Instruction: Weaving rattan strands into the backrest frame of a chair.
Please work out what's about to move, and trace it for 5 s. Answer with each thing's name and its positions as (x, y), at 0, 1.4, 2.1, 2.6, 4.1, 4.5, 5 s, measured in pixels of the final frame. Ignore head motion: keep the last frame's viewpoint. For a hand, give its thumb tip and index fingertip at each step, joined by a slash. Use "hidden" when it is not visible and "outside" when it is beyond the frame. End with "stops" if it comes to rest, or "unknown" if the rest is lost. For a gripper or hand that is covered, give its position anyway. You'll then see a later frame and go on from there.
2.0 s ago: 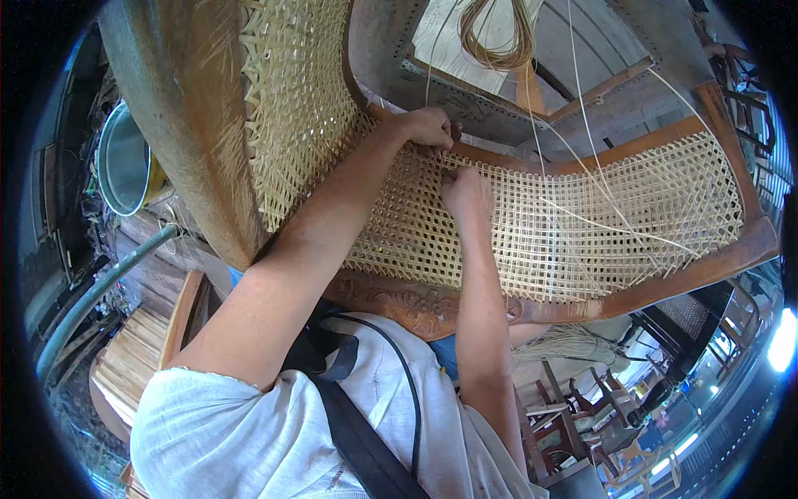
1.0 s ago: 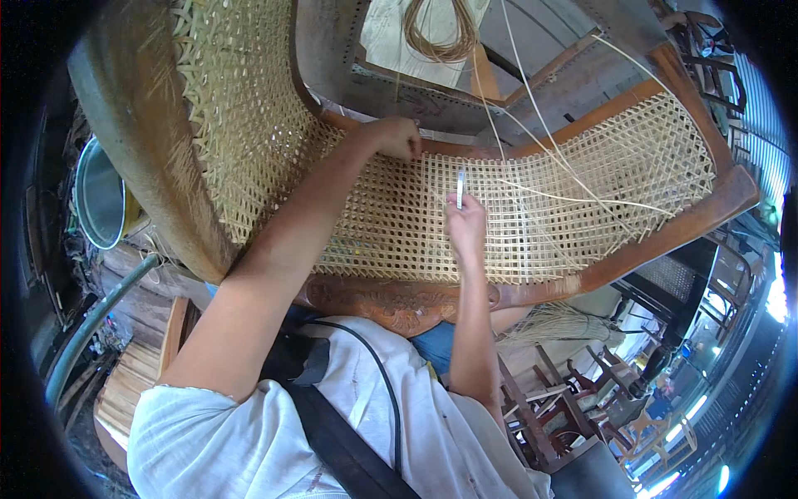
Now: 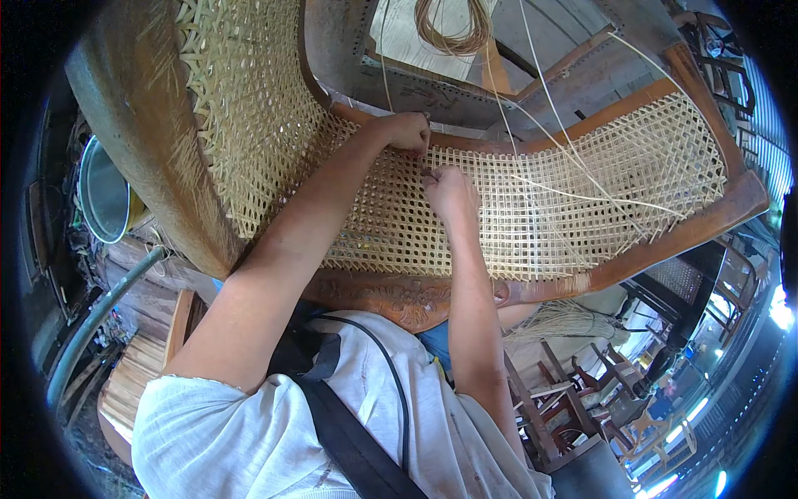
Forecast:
small metal weaving tool: (428, 173) (429, 149) (441, 188) (434, 177) (433, 179) (433, 178) (433, 187)
right hand: (431, 184)/(437, 184) (423, 175)/(437, 164) (450, 198)/(451, 193) (444, 192)/(442, 187) (442, 189)/(444, 185) (440, 190)/(444, 190) (441, 198)/(447, 196)

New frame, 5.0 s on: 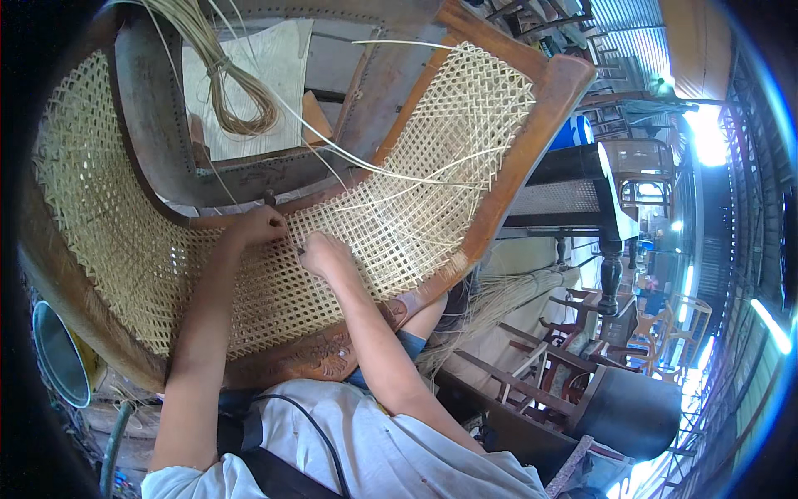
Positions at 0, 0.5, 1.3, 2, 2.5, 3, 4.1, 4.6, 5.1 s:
small metal weaving tool: (301, 251) (305, 234) (310, 253) (305, 249) (297, 230) (328, 225) (311, 255) (300, 233) (301, 232)
thin rattan strand: (288, 237) (285, 237) (300, 240) (299, 238) (292, 236) (315, 233) (301, 244) (295, 243) (268, 228)
left hand: (282, 234)/(283, 230) (280, 237)/(281, 231) (298, 233)/(296, 236) (298, 238)/(296, 235) (294, 240)/(290, 236) (316, 237)/(315, 242) (296, 244)/(296, 242) (296, 245)/(296, 237) (245, 203)/(240, 208)
right hand: (311, 257)/(316, 252) (309, 261)/(308, 253) (320, 259)/(325, 260) (312, 255)/(316, 253) (303, 249)/(307, 243) (321, 240)/(326, 234) (318, 267)/(325, 267) (316, 260)/(315, 250) (300, 251)/(302, 253)

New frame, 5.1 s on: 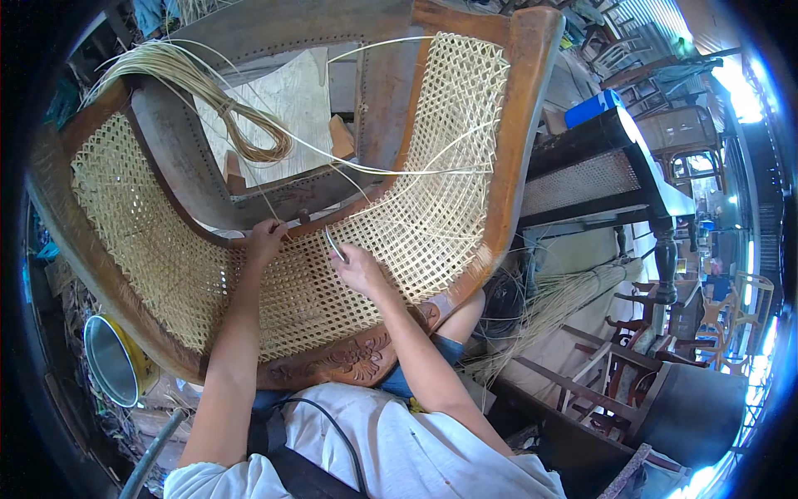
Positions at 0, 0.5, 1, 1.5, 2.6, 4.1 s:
small metal weaving tool: (334, 245) (447, 279) (477, 267) (341, 270) (358, 260) (368, 273)
thin rattan strand: (305, 245) (368, 268) (434, 287) (354, 245) (345, 263) (358, 253)
left hand: (283, 224)/(280, 229) (286, 225)/(285, 231) (427, 289)/(425, 284) (365, 239)/(364, 234) (342, 259)/(340, 255) (355, 250)/(351, 252)
right hand: (334, 262)/(337, 264) (436, 285)/(437, 282) (460, 282)/(458, 283) (338, 275)/(347, 262) (357, 276)/(366, 272) (376, 276)/(382, 272)

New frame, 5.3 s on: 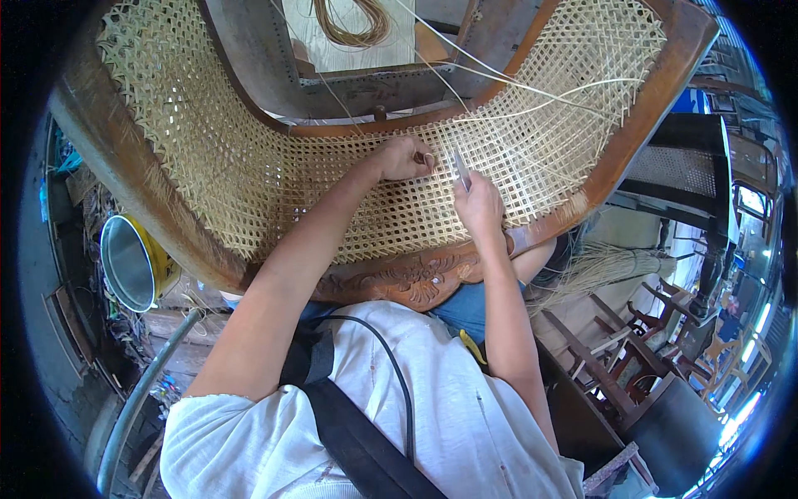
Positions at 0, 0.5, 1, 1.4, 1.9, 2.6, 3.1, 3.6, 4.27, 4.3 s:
small metal weaving tool: (461, 170) (492, 176) (464, 179) (448, 188) (449, 188) (500, 181) (465, 202) (459, 194) stops
thin rattan strand: (438, 172) (453, 180) (448, 169) (437, 175) (443, 175) (455, 188) (452, 180) stops
left hand: (429, 171)/(431, 163) (432, 165)/(434, 163) (445, 170)/(445, 169) (435, 161)/(434, 167) (441, 171)/(438, 167) (436, 186)/(438, 178) (449, 171)/(449, 172) stops
right hand: (461, 187)/(468, 178) (495, 197)/(494, 183) (469, 188)/(474, 177) (456, 194)/(460, 197) (446, 204)/(450, 207) (494, 205)/(495, 189) (473, 208)/(478, 203) (464, 200)/(466, 195) stops

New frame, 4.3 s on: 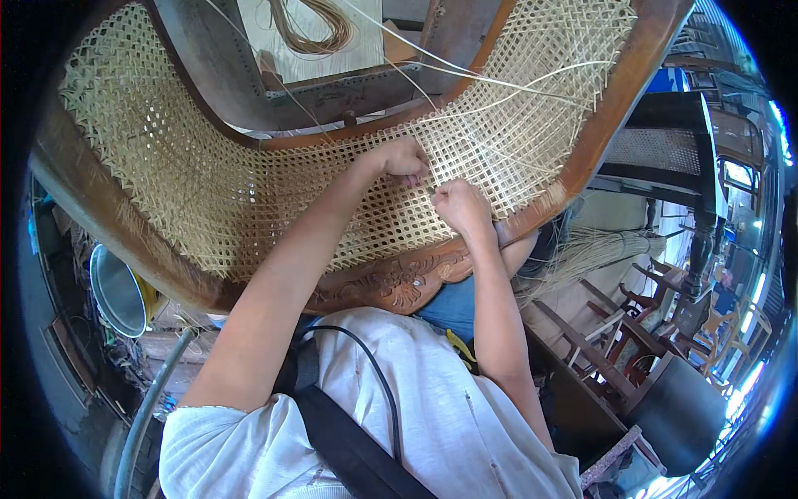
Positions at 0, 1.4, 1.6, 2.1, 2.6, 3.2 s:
small metal weaving tool: (434, 192) (453, 205) (445, 202) (445, 198) (439, 178) (428, 167)
thin rattan strand: (424, 177) (437, 185) (435, 187) (438, 184) (431, 185) (403, 172)
left hand: (426, 173)/(424, 176) (436, 177)/(434, 179) (435, 176)/(430, 180) (434, 184)/(433, 185) (429, 186)/(427, 180) (387, 171)/(387, 159)
right hand: (442, 197)/(440, 198) (462, 212)/(466, 207) (460, 207)/(461, 209) (453, 203)/(449, 201) (441, 198)/(450, 190) (428, 181)/(434, 180)

